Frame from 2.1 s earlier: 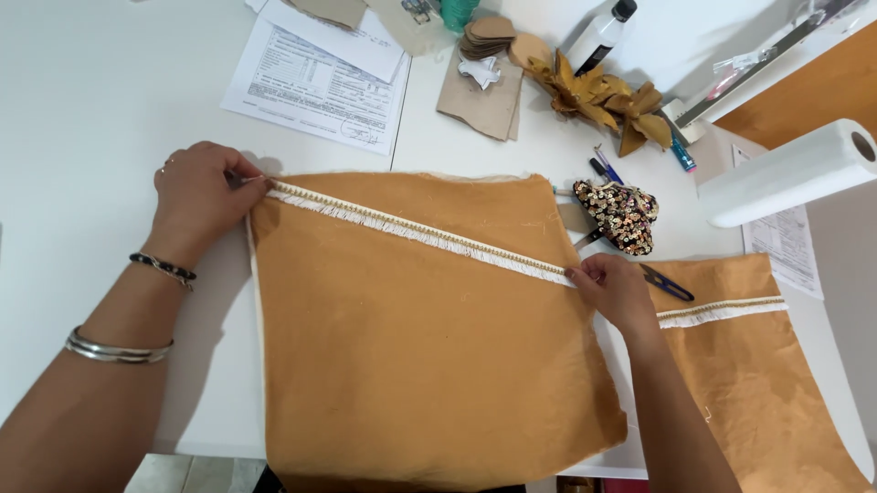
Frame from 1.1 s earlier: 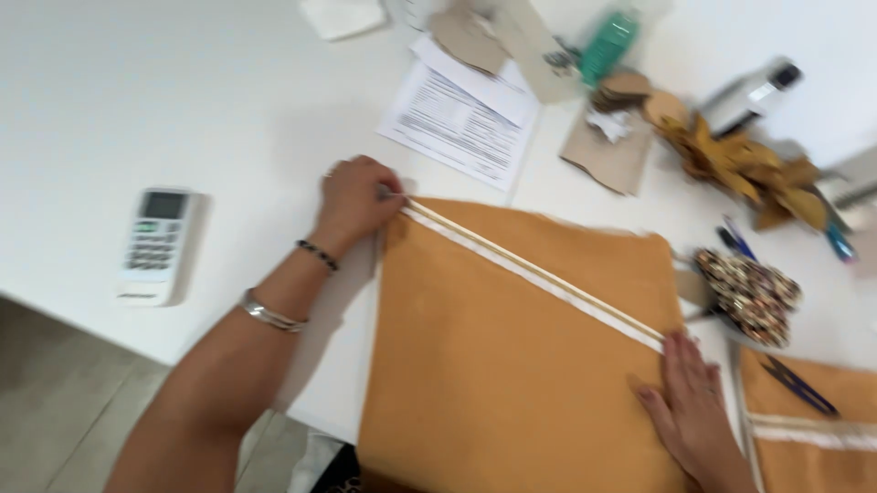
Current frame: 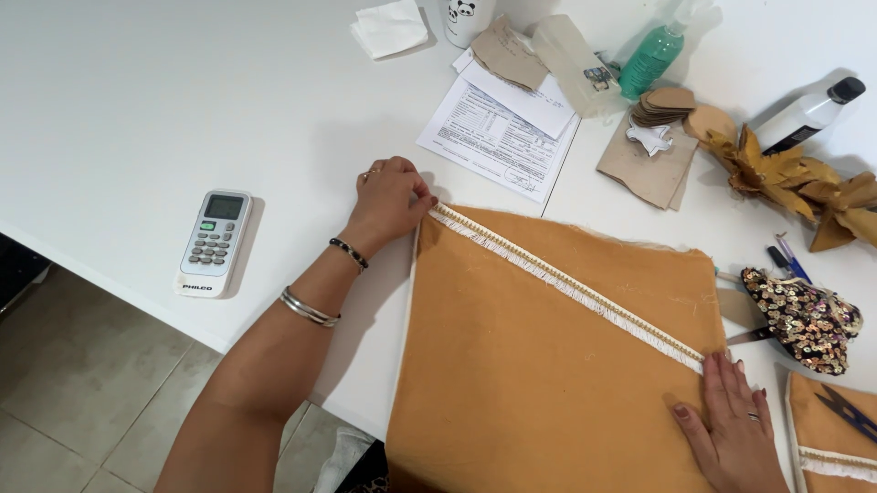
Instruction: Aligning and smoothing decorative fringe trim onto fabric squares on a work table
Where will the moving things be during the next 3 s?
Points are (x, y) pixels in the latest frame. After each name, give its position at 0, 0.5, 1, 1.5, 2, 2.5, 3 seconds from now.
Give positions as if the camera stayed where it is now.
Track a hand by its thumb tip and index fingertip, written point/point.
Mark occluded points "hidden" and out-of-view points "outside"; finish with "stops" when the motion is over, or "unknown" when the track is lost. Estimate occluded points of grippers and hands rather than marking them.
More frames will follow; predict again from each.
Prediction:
white and gold fringe trim: (566, 285) (568, 275) (560, 286) (546, 315) (550, 303) (563, 272) (557, 288)
left hand: (431, 199)/(424, 203) (442, 181)/(434, 183) (426, 205)/(420, 206) (409, 264)/(417, 266) (414, 245)/(424, 243) (430, 196)/(427, 196) (425, 200)/(424, 204)

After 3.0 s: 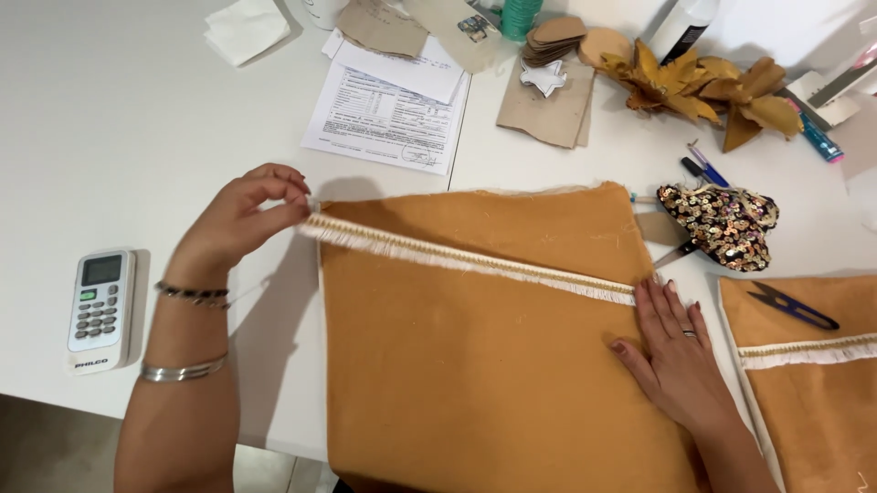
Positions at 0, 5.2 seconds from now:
white and gold fringe trim: (470, 260) (490, 251)
right hand: (618, 342)/(639, 286) (700, 320)/(702, 281)

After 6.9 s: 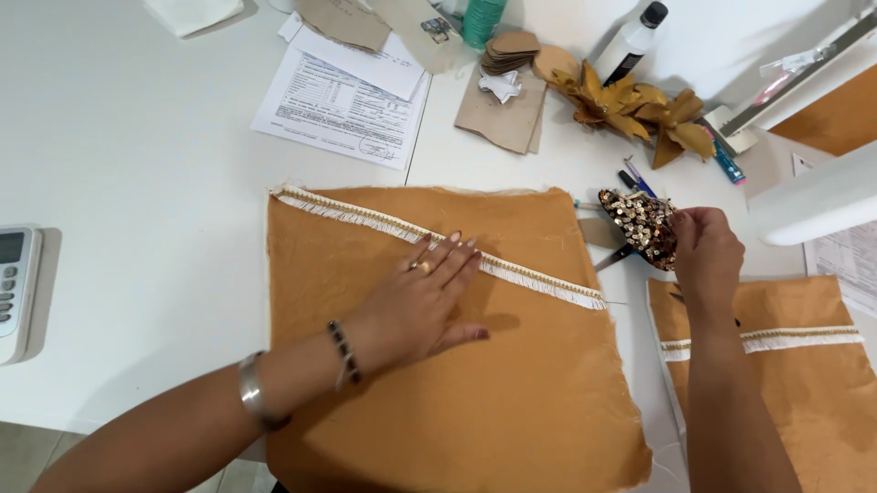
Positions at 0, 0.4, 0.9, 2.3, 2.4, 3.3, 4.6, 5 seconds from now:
white and gold fringe trim: (438, 242) (438, 242) (438, 242) (438, 242) (438, 242) (438, 242) (456, 253) (452, 250)
left hand: (487, 334)/(479, 257) (479, 320)/(465, 249) (438, 298)/(415, 229) (474, 309)/(456, 246) (473, 309)/(452, 248) (434, 197)/(436, 192) (436, 254)/(439, 230) (427, 250)/(439, 225)
right hand: (685, 216)/(680, 218) (624, 216)/(618, 216) (520, 236)/(514, 238) (485, 268)/(486, 262) (487, 278)/(486, 273) (489, 234)/(483, 225) (482, 247)/(478, 240) (473, 260)/(468, 250)

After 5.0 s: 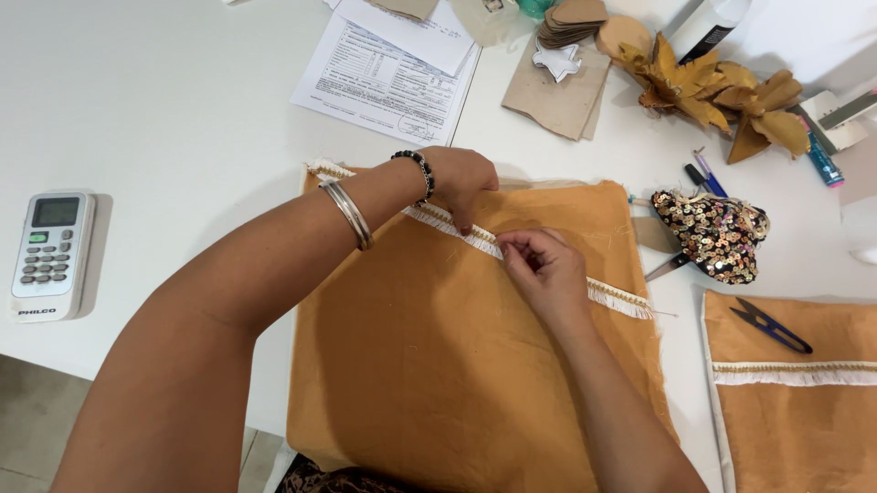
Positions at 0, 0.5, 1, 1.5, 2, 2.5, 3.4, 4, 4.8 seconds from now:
white and gold fringe trim: (482, 241) (480, 241) (477, 241) (477, 243) (479, 242) (480, 244) (479, 235) (463, 229) (472, 234)
left hand: (458, 235)/(474, 209) (467, 238)/(466, 209) (456, 235)/(461, 219) (465, 239)/(467, 218) (467, 236)/(473, 223) (470, 238)/(478, 228) (375, 194)/(387, 165) (368, 253)/(370, 180) (312, 156)/(317, 146)
right hand: (506, 250)/(502, 239) (501, 252)/(497, 241) (500, 250)/(496, 240) (494, 246)/(488, 238) (499, 246)/(494, 240) (493, 248)/(492, 241) (560, 250)/(557, 233) (581, 336)/(607, 278) (333, 241)/(337, 176)

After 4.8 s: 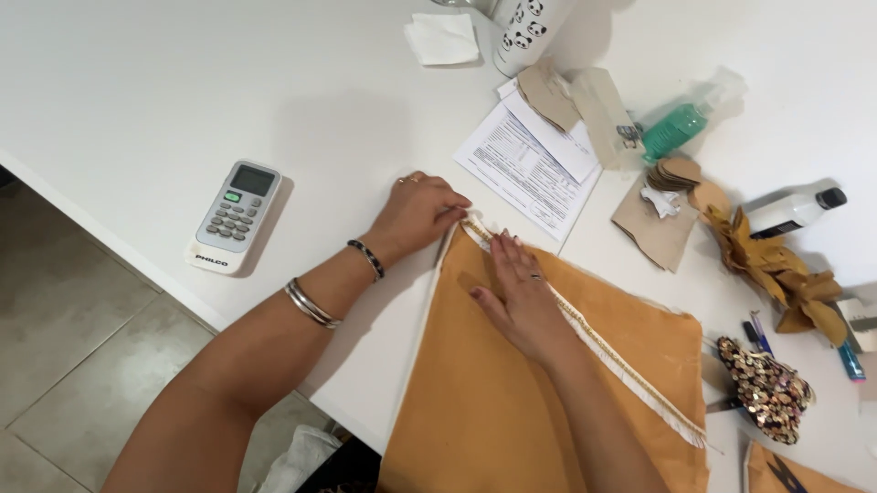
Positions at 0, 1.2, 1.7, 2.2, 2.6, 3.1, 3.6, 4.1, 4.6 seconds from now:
white and gold fringe trim: (582, 329) (589, 335) (583, 329) (578, 324) (582, 327) (585, 330) (599, 337) (589, 329) (574, 315)
left hand: (465, 215)/(470, 208) (473, 223)/(467, 224) (468, 223)/(473, 216) (464, 233)/(474, 220) (462, 232)/(473, 220) (474, 227)/(478, 222) (503, 219)/(503, 212) (471, 223)/(470, 219) (471, 222)/(471, 219)
right hand: (475, 295)/(492, 242) (462, 290)/(484, 241) (486, 237)/(489, 232) (473, 230)/(479, 229) (486, 227)/(489, 229) (505, 221)/(502, 217) (509, 303)/(524, 251) (492, 313)/(515, 255) (559, 339)/(569, 280)

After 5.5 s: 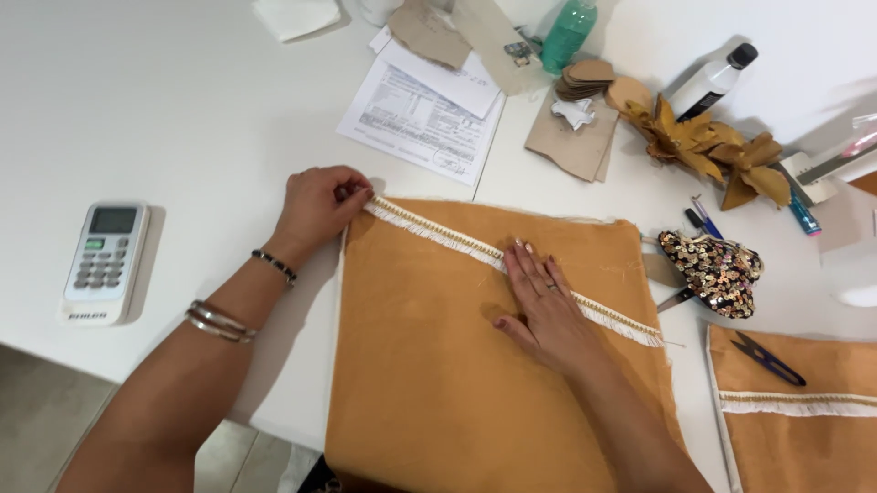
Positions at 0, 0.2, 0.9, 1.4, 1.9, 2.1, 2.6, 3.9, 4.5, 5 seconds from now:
left hand: (367, 194)/(365, 188) (366, 192)/(363, 185) (373, 192)/(368, 186) (364, 185)/(361, 181) (364, 189)/(363, 184) (364, 188)/(363, 185) (366, 186)/(364, 184) (373, 174)/(369, 164) (371, 184)/(364, 172) (370, 196)/(371, 187)
right hand: (490, 324)/(503, 254) (509, 324)/(521, 258) (532, 313)/(540, 249) (649, 331)/(650, 319) (531, 274)/(530, 268) (518, 271)/(521, 263) (526, 265)/(531, 261) (529, 264)/(536, 261) (542, 261)/(552, 264) (537, 292)/(537, 295)

